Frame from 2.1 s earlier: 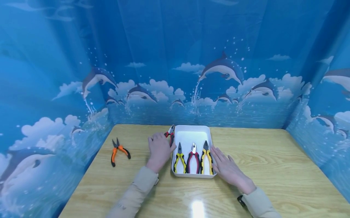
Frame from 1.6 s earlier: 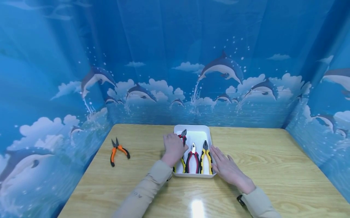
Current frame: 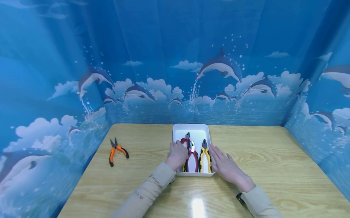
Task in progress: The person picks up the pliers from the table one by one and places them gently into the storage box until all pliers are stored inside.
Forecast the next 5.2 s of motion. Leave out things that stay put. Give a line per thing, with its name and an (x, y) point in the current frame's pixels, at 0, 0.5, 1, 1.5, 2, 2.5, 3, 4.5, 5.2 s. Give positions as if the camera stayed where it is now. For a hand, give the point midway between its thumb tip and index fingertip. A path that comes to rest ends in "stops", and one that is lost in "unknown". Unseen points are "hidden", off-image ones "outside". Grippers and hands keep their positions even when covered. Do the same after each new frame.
orange handled needle-nose pliers: (116, 149) (116, 149) (116, 149) (116, 149) (116, 149) (116, 149) (116, 149) (127, 150) (132, 149)
left hand: (183, 154) (185, 152) (182, 141) (179, 138) (166, 136) (144, 140) (121, 148) (128, 154) (132, 154)

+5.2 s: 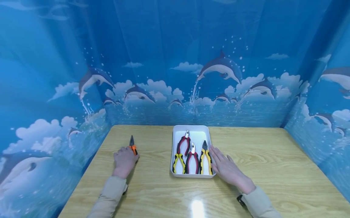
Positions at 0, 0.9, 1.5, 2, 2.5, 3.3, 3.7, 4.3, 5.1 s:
orange handled needle-nose pliers: (132, 151) (140, 150) (149, 150) (155, 149) (157, 149) (156, 150) (155, 150) (157, 144) (171, 146)
left hand: (132, 155) (141, 155) (150, 155) (155, 155) (157, 155) (156, 155) (155, 154) (157, 148) (171, 149)

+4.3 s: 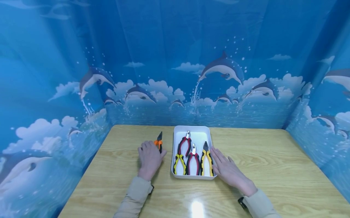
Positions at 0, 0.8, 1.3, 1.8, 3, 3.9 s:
orange handled needle-nose pliers: (157, 145) (172, 146) (191, 151) (197, 153) (197, 149) (198, 146)
left hand: (158, 149) (172, 149) (190, 153) (196, 155) (197, 156) (196, 150)

